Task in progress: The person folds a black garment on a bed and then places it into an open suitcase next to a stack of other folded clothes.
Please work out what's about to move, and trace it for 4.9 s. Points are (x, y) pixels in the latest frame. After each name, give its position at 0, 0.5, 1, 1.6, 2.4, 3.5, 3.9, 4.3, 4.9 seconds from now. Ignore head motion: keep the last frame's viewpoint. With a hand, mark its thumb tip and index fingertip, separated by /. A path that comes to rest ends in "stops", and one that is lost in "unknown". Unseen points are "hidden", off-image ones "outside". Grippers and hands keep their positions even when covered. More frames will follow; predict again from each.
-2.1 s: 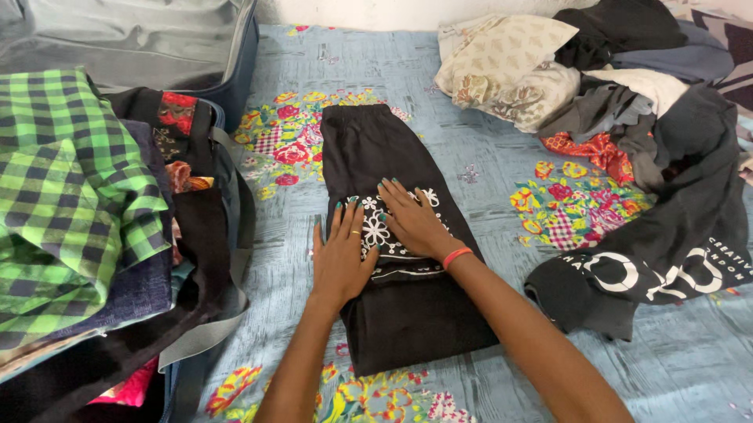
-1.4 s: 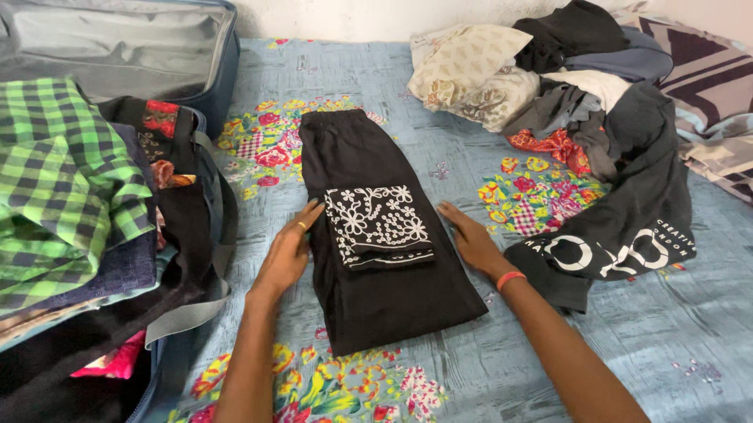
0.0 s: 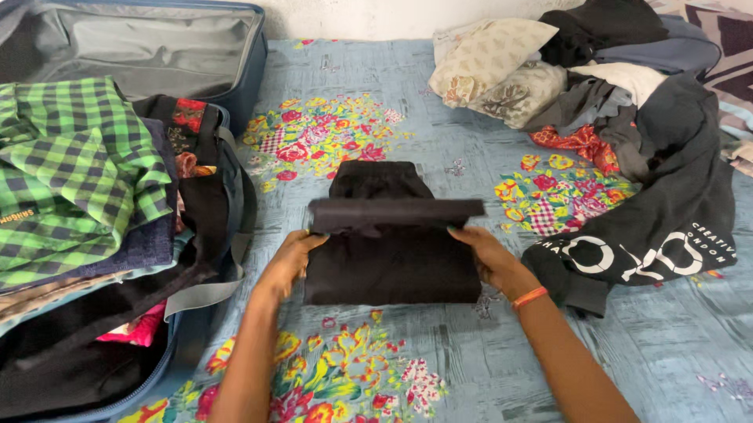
black embroidered trousers: (392, 241) (382, 227) (381, 229) (382, 223) (385, 231) (390, 226) (381, 227) (381, 227) (382, 234)
left hand: (325, 242)/(327, 245) (332, 220)/(332, 201) (307, 218)/(308, 242) (327, 230)/(312, 244) (329, 291)/(304, 290) (333, 225)/(303, 199) (392, 255)/(379, 217) (346, 244)/(347, 217) (333, 225)/(335, 238)
right hand: (453, 240)/(447, 242) (435, 223)/(430, 207) (437, 226)/(429, 223) (440, 226)/(447, 201) (464, 284)/(481, 284) (446, 225)/(453, 199) (396, 251)/(396, 221) (415, 245)/(422, 215) (441, 229)/(434, 232)

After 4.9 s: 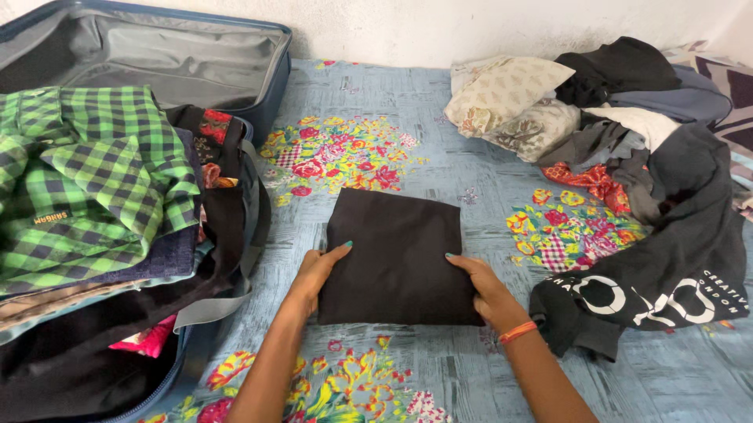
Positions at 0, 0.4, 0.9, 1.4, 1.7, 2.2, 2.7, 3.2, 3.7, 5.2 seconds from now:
black embroidered trousers: (395, 260) (399, 280) (405, 248) (404, 286) stops
left hand: (348, 247)/(346, 259) (353, 253)/(352, 261) (343, 245)/(344, 236) (332, 273)/(351, 261) (365, 253)/(327, 245) (403, 275)/(378, 233) (411, 287)/(393, 250) stops
right hand: (453, 258)/(445, 261) (451, 265)/(439, 267) (469, 252)/(461, 242) (490, 271)/(471, 268) (457, 268)/(463, 252) (418, 277)/(434, 242) (413, 292)/(416, 253) stops

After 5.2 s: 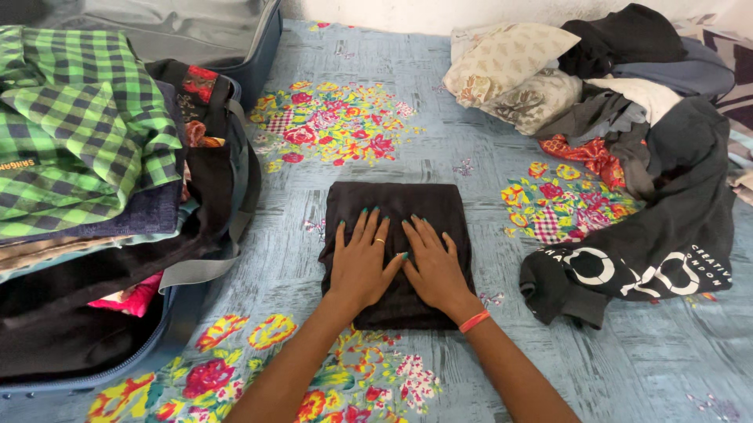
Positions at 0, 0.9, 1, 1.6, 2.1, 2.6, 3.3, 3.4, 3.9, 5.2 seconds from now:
black embroidered trousers: (397, 251) (397, 251) (397, 251) (397, 251) (397, 251) (397, 251) (399, 253) (399, 253) (399, 230) outside
left hand: (403, 257)/(384, 218) (399, 251)/(381, 214) (393, 246)/(375, 207) (377, 242)/(360, 203) (379, 242)/(362, 204) (377, 239)/(355, 199) (361, 231)/(334, 230) (360, 232)/(342, 222) (345, 207)/(319, 181) outside
right hand: (403, 261)/(408, 223) (407, 254)/(423, 218) (413, 251)/(424, 218) (418, 248)/(423, 217) (419, 249)/(424, 218) (419, 250)/(427, 216) (453, 236)/(448, 240) (450, 242)/(443, 234) (463, 215)/(454, 194) (121, 60)/(121, 8)

